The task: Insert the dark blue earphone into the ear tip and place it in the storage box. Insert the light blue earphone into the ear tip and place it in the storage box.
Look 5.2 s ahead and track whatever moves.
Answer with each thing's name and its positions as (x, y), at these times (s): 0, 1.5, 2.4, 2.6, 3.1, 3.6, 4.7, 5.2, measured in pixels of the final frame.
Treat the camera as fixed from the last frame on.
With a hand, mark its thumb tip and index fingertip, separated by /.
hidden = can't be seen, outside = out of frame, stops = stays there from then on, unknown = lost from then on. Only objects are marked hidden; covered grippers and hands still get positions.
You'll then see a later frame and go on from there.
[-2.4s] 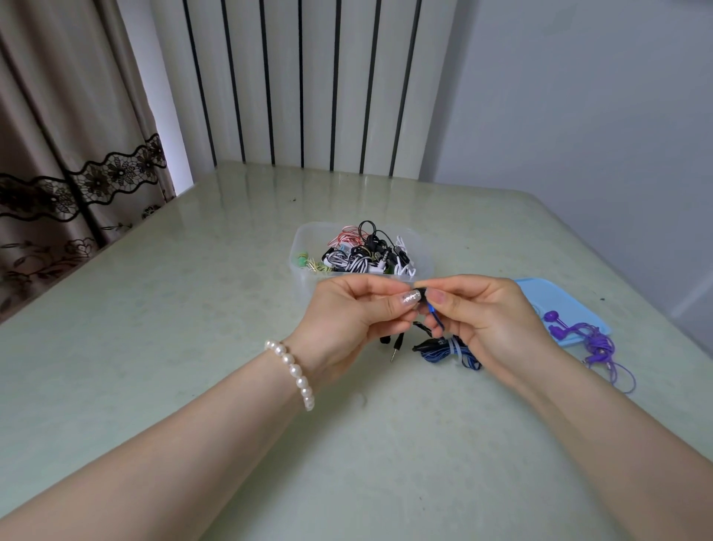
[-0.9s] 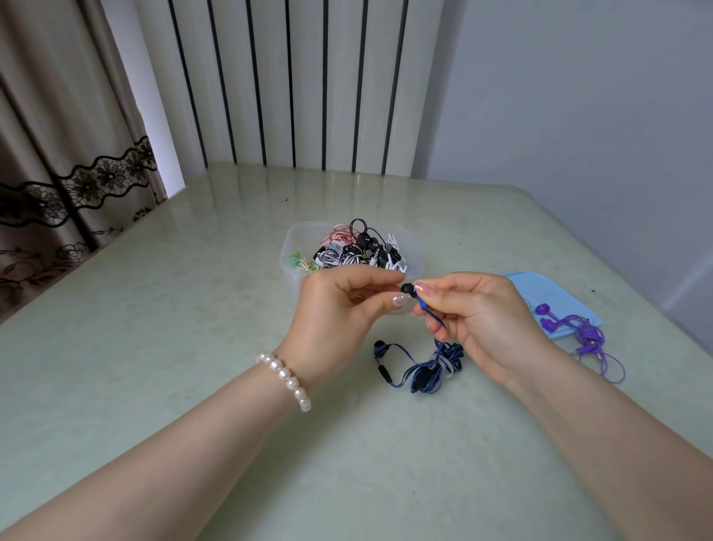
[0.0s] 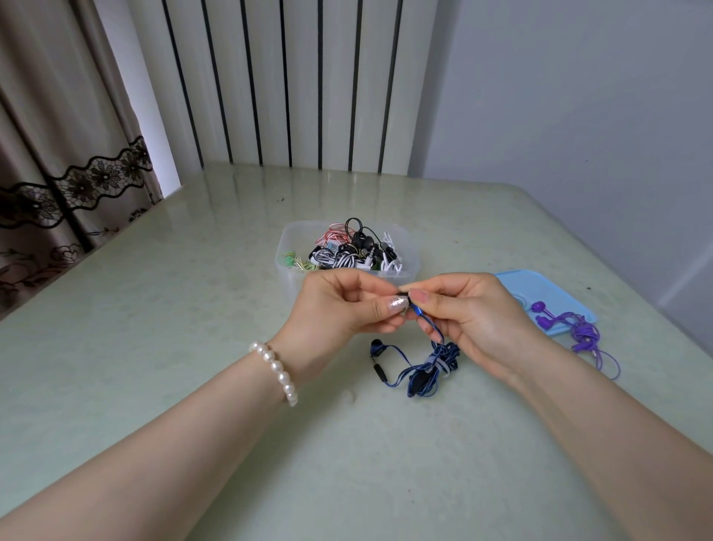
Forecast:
dark blue earphones: (430, 367) (412, 344) (357, 191) (332, 176) (318, 198) (309, 240) (308, 249) (308, 249)
light blue earphones: hidden (501, 292) (501, 292) (501, 292) (501, 292) (501, 292) (490, 273) (442, 262)
left hand: (400, 308)/(400, 299) (357, 287)/(359, 281) (303, 227)/(306, 220) (282, 223)/(281, 217) (276, 244)/(281, 237) (313, 265)/(321, 261) (370, 319)/(377, 317) (391, 279)/(418, 298)
right hand: (409, 300)/(396, 294) (411, 369)/(403, 342) (349, 195)/(358, 184) (326, 181)/(333, 178) (318, 207)/(324, 194) (299, 229)/(324, 226) (482, 279)/(485, 266) (415, 283)/(434, 274)

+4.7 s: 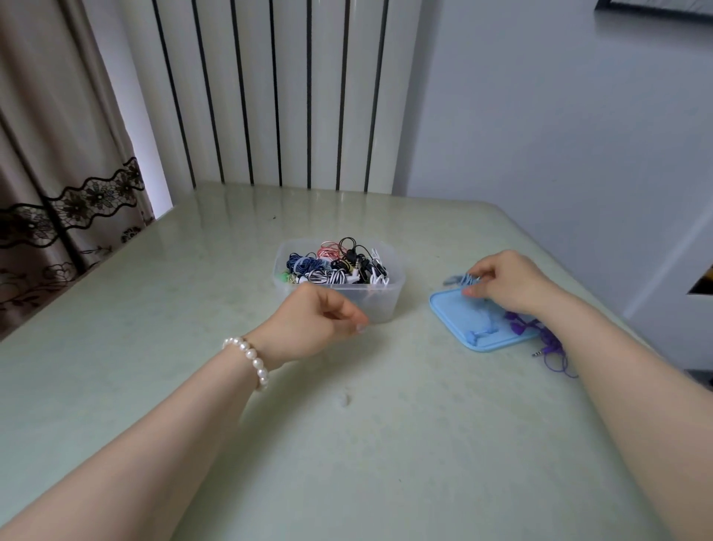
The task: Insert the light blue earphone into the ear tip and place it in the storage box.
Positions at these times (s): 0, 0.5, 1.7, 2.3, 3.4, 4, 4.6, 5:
light blue earphones: (468, 284) (423, 276) (414, 307) (417, 342) (433, 372) (415, 359) (401, 360) (401, 360)
clear ear tip: hidden hidden hidden hidden (336, 357) (373, 314) (376, 316) (379, 317)
left hand: (361, 328)/(368, 325) (380, 291)/(404, 308) (389, 313)/(397, 326) (388, 323)/(394, 321) (342, 352)/(343, 340) (372, 319)/(372, 312) (374, 319)/(379, 315) (376, 322)/(381, 317)
right hand: (461, 290)/(465, 278) (401, 294)/(418, 286) (377, 329)/(384, 312) (397, 318)/(384, 307) (381, 341)/(371, 327) (392, 318)/(385, 306) (388, 317)/(380, 309) (389, 319)/(384, 315)

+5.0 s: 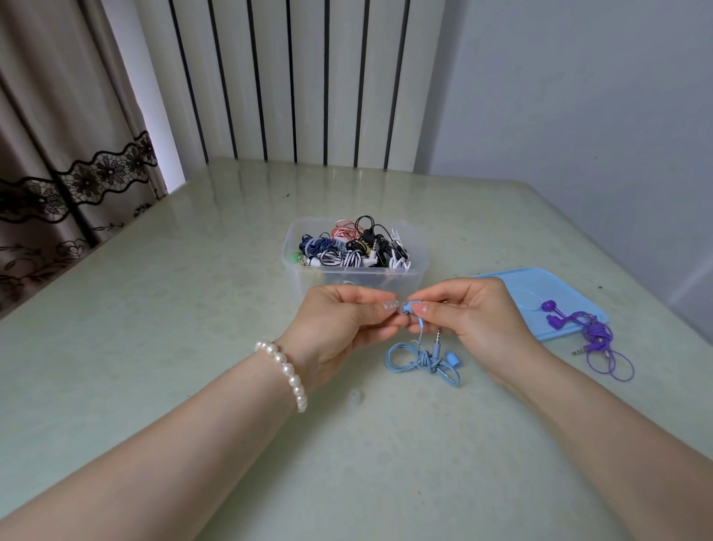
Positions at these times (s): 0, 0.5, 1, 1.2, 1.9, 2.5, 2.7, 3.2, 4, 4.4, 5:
light blue earphones: (424, 358) (424, 358) (424, 359) (425, 359) (422, 359) (430, 355) (427, 354) (429, 348) (414, 356) (400, 349) (386, 346)
clear ear tip: (399, 306) (403, 311) (407, 312) (406, 311) (404, 304) (407, 293) (406, 293) (406, 289) (405, 297) hidden hidden
left hand: (395, 311)/(400, 305) (400, 313)/(408, 311) (403, 316)/(413, 312) (401, 316)/(411, 312) (399, 308)/(407, 305) (393, 290)/(398, 284) (399, 299)/(401, 290) (399, 296)/(410, 286) (403, 301)/(415, 301) (375, 297)/(383, 287) (366, 298)/(367, 302)
right hand: (409, 308)/(404, 303) (412, 314)/(404, 310) (411, 312)/(406, 307) (410, 311)/(405, 308) (407, 303)/(404, 304) (413, 294)/(408, 289) (408, 295)/(401, 287) (416, 290)/(402, 287) (409, 298)/(403, 289) (432, 347)/(431, 332) (403, 355)/(401, 347)

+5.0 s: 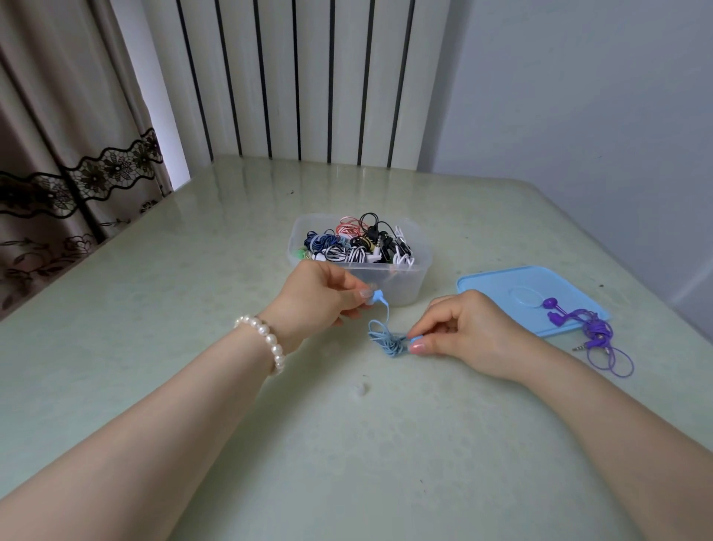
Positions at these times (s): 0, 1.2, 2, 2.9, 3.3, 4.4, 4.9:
light blue earphones: (390, 340) (427, 335) (425, 333) (429, 334) (431, 336) (427, 335) (420, 335)
clear ear tip: hidden (377, 309) (400, 294) (406, 303) (406, 305) (409, 292) (410, 284)
left hand: (370, 293)/(371, 297) (373, 312)/(375, 308) (391, 299)/(400, 292) (397, 304)/(402, 301) (400, 308)/(407, 306) (404, 293)/(417, 293) (409, 293)/(409, 275)
right hand: (406, 349)/(404, 342) (409, 298)/(408, 294) (414, 297)/(410, 283) (410, 304)/(406, 294) (409, 306)/(408, 302) (422, 290)/(416, 286) (416, 286)/(412, 284)

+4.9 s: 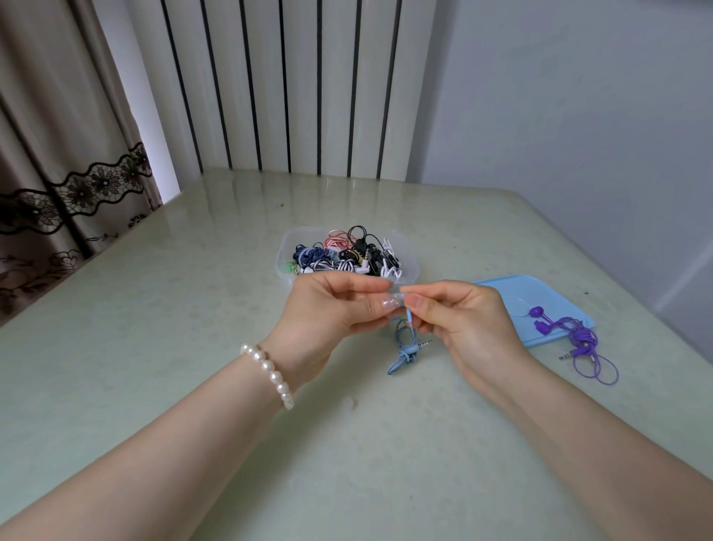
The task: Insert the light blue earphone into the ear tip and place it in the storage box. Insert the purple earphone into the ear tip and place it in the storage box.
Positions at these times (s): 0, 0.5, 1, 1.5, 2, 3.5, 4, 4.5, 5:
light blue earphones: (407, 349) (415, 366) (406, 358) (395, 262) (335, 203) (336, 244) stops
purple earphones: (582, 338) (582, 338) (582, 338) hidden hidden (569, 334) (439, 346) (416, 356) (420, 348)
clear ear tip: (349, 403) (349, 403) (349, 403) (349, 403) (349, 403) (349, 403) (349, 403) (374, 299) (382, 296)
left hand: (396, 307)/(395, 289) (393, 307)/(400, 305) (372, 311)/(374, 299) (348, 269)/(353, 270) (293, 239)/(302, 237) (361, 385)/(379, 353) (356, 418)/(372, 395) (373, 308)/(375, 304) (384, 308)/(388, 300)
right hand: (403, 299)/(398, 297) (396, 310)/(402, 302) (419, 373)/(415, 346) (401, 274)/(410, 286) (329, 204)/(336, 209) (536, 320)/(528, 312) (402, 315)/(401, 320) (394, 306)/(386, 303) (401, 299)/(384, 293)

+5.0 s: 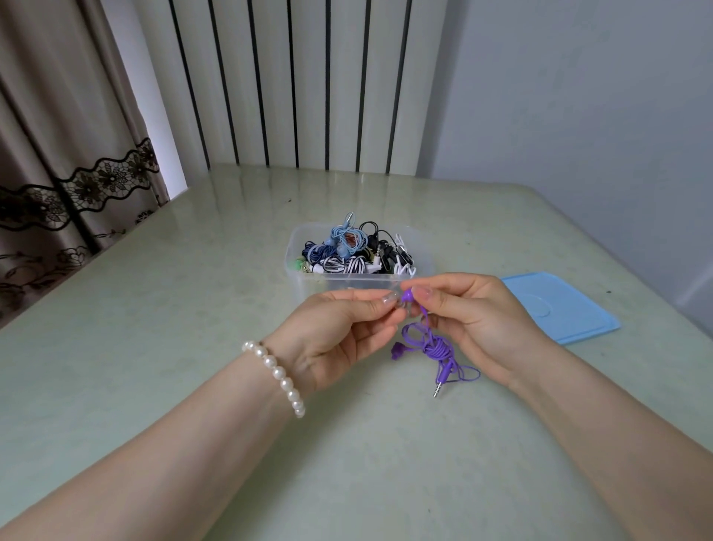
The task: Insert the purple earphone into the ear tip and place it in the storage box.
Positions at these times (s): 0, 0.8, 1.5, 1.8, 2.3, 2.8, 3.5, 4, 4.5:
purple earphones: (438, 350) (440, 364) (441, 366) (440, 368) (438, 358) (419, 367) (358, 366) (397, 351) (406, 334)
left hand: (398, 307)/(402, 298) (395, 305)/(404, 308) (401, 306)/(409, 311) (398, 305)/(408, 309) (396, 294)/(399, 284) (406, 307)/(409, 304) (356, 327)/(358, 317) (358, 333)/(358, 312) (371, 333)/(377, 316)
right hand: (417, 298)/(399, 291) (407, 301)/(401, 297) (404, 300)/(402, 301) (403, 298)/(404, 297) (413, 287)/(407, 289) (401, 294)/(397, 302) (387, 370)/(389, 341) (414, 332)/(422, 323) (422, 317)/(414, 309)

